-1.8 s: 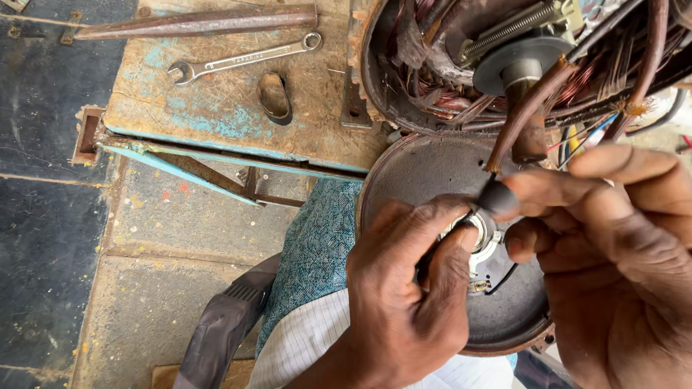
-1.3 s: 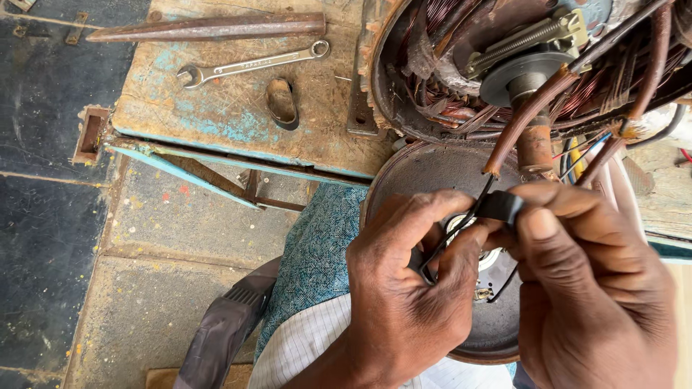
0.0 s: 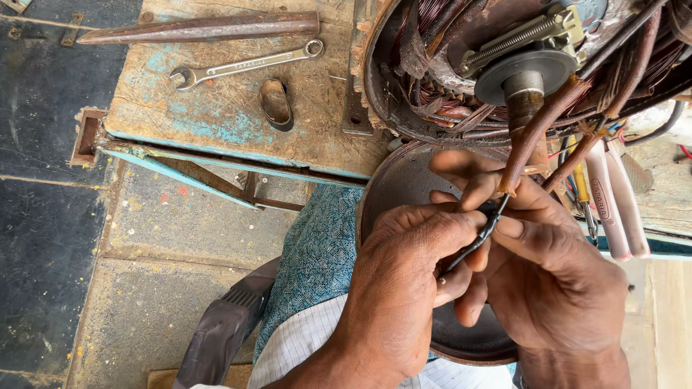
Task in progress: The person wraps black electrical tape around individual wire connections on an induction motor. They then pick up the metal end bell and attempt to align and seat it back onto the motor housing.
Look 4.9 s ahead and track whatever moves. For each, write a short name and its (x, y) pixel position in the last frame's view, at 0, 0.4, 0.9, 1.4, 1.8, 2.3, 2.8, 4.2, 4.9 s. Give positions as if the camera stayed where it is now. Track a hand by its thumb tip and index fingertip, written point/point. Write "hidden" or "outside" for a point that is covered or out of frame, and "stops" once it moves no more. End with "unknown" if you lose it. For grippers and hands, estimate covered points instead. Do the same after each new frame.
black electrical tape strip: (489, 212) (482, 219) (475, 214) (482, 220) (487, 227) (511, 239) (480, 224) stops
left hand: (466, 216)/(475, 258) (460, 212)/(471, 264) (458, 229)/(467, 263) (449, 229)/(457, 246) (470, 234)/(482, 234) (480, 246)/(477, 243) (465, 231)/(467, 252) (458, 211)/(464, 260) (454, 212)/(456, 258)
right hand: (519, 223)/(464, 193) (505, 213)/(471, 197) (496, 213)/(486, 204) (509, 222)/(492, 223) (518, 236)/(503, 225) (550, 246)/(531, 237) (507, 222)/(497, 224) (509, 220)/(463, 196) (497, 223)/(460, 197)

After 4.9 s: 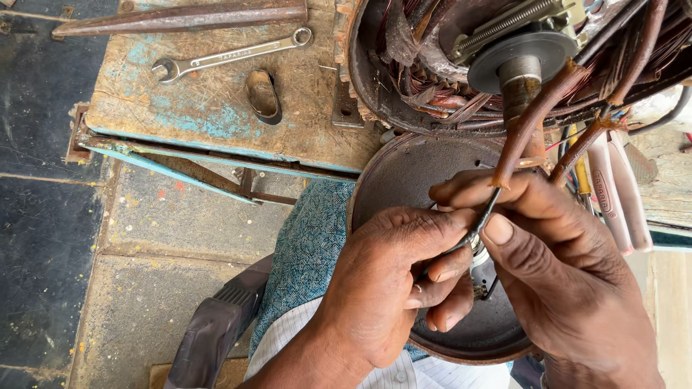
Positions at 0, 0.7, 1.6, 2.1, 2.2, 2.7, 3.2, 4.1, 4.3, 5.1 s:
black electrical tape strip: (480, 221) (480, 214) (488, 215) (474, 220) (470, 218) (471, 208) (449, 193) (476, 202) (472, 207) (480, 207)
black lead wire with brown sleeve: (530, 121) (516, 108) (538, 123) (530, 120) (526, 118) (516, 108) (514, 110) (531, 114) (529, 112) (525, 113)
left hand: (451, 206)/(453, 256) (457, 219)/(468, 241) (450, 218)/(444, 231) (471, 268)/(463, 251) (468, 260)/(459, 256) (481, 231)/(456, 238) (447, 199)/(450, 219) (461, 218)/(452, 230) (466, 225)/(470, 226) (447, 213)/(452, 209)
right hand: (497, 217)/(459, 190) (526, 208)/(495, 179) (521, 226)/(505, 226) (490, 235)/(484, 224) (489, 237)/(485, 224) (532, 241)/(512, 217) (487, 211)/(478, 190) (481, 209)/(470, 206) (481, 201)/(480, 203) (502, 218)/(489, 227)

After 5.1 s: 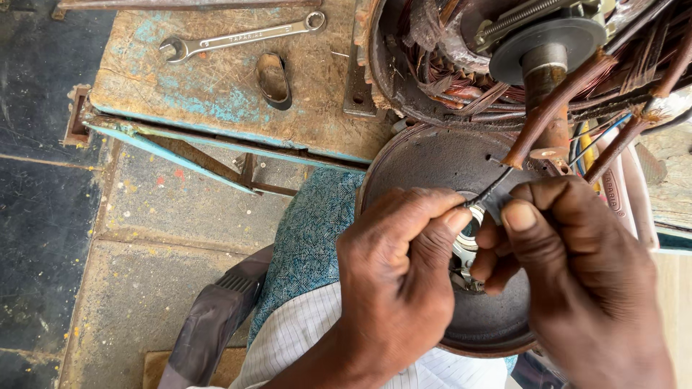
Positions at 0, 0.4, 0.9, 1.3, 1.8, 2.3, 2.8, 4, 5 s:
black electrical tape strip: (492, 202) (496, 207) (490, 196) (477, 189) (483, 203) (486, 213) (489, 211) (490, 208) (489, 199)
black lead wire with brown sleeve: (549, 106) (556, 105) (541, 93) (538, 97) (553, 104) (556, 109) (566, 112) (552, 116) (551, 110)
left hand: (462, 207)/(467, 203) (475, 221)/(479, 199) (473, 227)/(465, 197) (477, 206)/(466, 198) (460, 187)/(469, 231) (457, 196)/(451, 245) (468, 225)/(467, 235) (482, 223)/(476, 217) (468, 214)/(481, 214)
right hand: (515, 214)/(500, 223) (518, 213)/(507, 228) (561, 220)/(513, 184) (549, 224)/(510, 188) (526, 192)/(486, 181) (504, 217)/(487, 191) (510, 210)/(502, 197) (504, 213)/(500, 220) (501, 215)/(500, 184)

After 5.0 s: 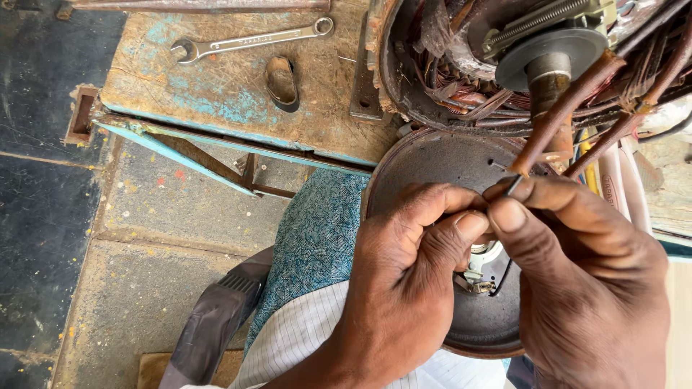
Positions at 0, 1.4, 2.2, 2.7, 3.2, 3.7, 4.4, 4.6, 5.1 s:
black electrical tape strip: (497, 199) (492, 213) hidden hidden (503, 212) (503, 212) (497, 219) (495, 221) (503, 216)
black lead wire with brown sleeve: (560, 112) (565, 114) (565, 119) (564, 117) (565, 112) (562, 110) (572, 106) (571, 110) (572, 112)
left hand: (478, 213)/(490, 214) (478, 234)/(467, 236) (470, 233)/(465, 246) (495, 224)/(489, 228) (494, 234)/(499, 231) (476, 231)/(502, 257) (482, 236)/(478, 246) (485, 242)/(477, 240) (488, 247)/(473, 248)
right hand: (510, 215)/(509, 185) (520, 218)/(512, 203) (495, 222)/(495, 205) (523, 204)/(505, 199) (540, 203)/(512, 190) (543, 205)/(497, 197) (500, 209)/(491, 207) (573, 186)/(523, 196) (509, 208)/(494, 216)

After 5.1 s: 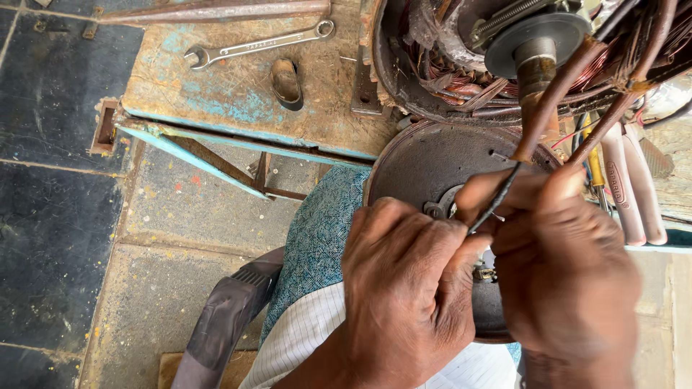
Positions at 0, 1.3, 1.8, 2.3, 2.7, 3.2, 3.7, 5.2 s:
black electrical tape strip: (492, 205) (488, 222) hidden hidden hidden hidden hidden hidden
black lead wire with brown sleeve: (551, 99) (554, 116) (508, 179) (477, 192) (479, 185) (482, 172) (479, 163) (442, 116)
left hand: (478, 236)/(463, 237) (470, 257)/(460, 252) (459, 249)/(455, 239) (467, 259)/(447, 227) (456, 240)/(442, 238) (456, 232)/(444, 226) (455, 220)/(453, 222) (435, 130)/(448, 152)
right hand: (499, 198)/(486, 207) (541, 176)/(489, 179) (526, 178)/(484, 176) (480, 206)/(447, 200) (486, 188)/(461, 177) (481, 183)/(453, 172) (485, 182)/(452, 169) (560, 156)/(589, 111)

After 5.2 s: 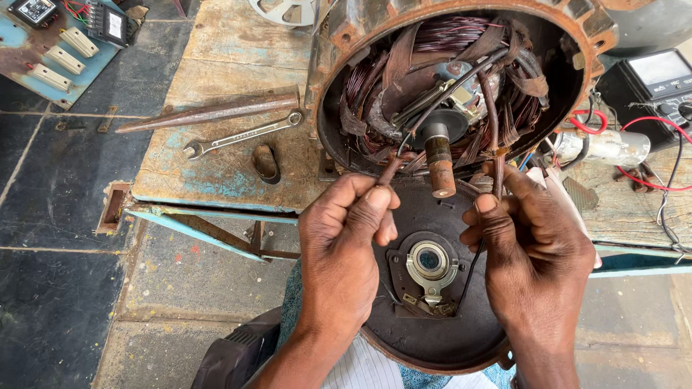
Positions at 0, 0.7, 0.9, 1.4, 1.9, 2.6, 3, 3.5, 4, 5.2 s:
round metal end bell: (438, 272) (440, 272) (440, 271) (448, 272) (470, 259) (482, 222) (457, 223) (455, 224) (461, 215) (483, 250)
black lead wire with brown sleeve: (386, 182) (326, 133) (326, 133) (326, 133) (326, 133) (326, 133) (326, 133) (326, 133) (326, 133) (355, 146)
lead wire with two frayed brown sleeves: (498, 182) (501, 200) (501, 200) (501, 200) (501, 200) (564, 145) (556, 123) (557, 112) (549, 96) (558, 129)
left hand: (386, 191)/(398, 205) (391, 346)/(388, 297) (379, 313)/(384, 294) (391, 325)/(373, 307) (431, 314)/(379, 280) (443, 244)/(388, 215) (434, 242)/(381, 208) (424, 248)/(374, 211) (429, 236)/(374, 209) (341, 159)/(333, 176)
right hand: (480, 202)/(498, 169) (550, 360)/(511, 301) (528, 353)/(507, 308) (634, 349)/(555, 342) (690, 286)/(607, 299) (633, 167)/(633, 168) (570, 160)/(568, 154) (543, 140)/(555, 140) (554, 114)/(580, 131) (579, 292)/(582, 270)

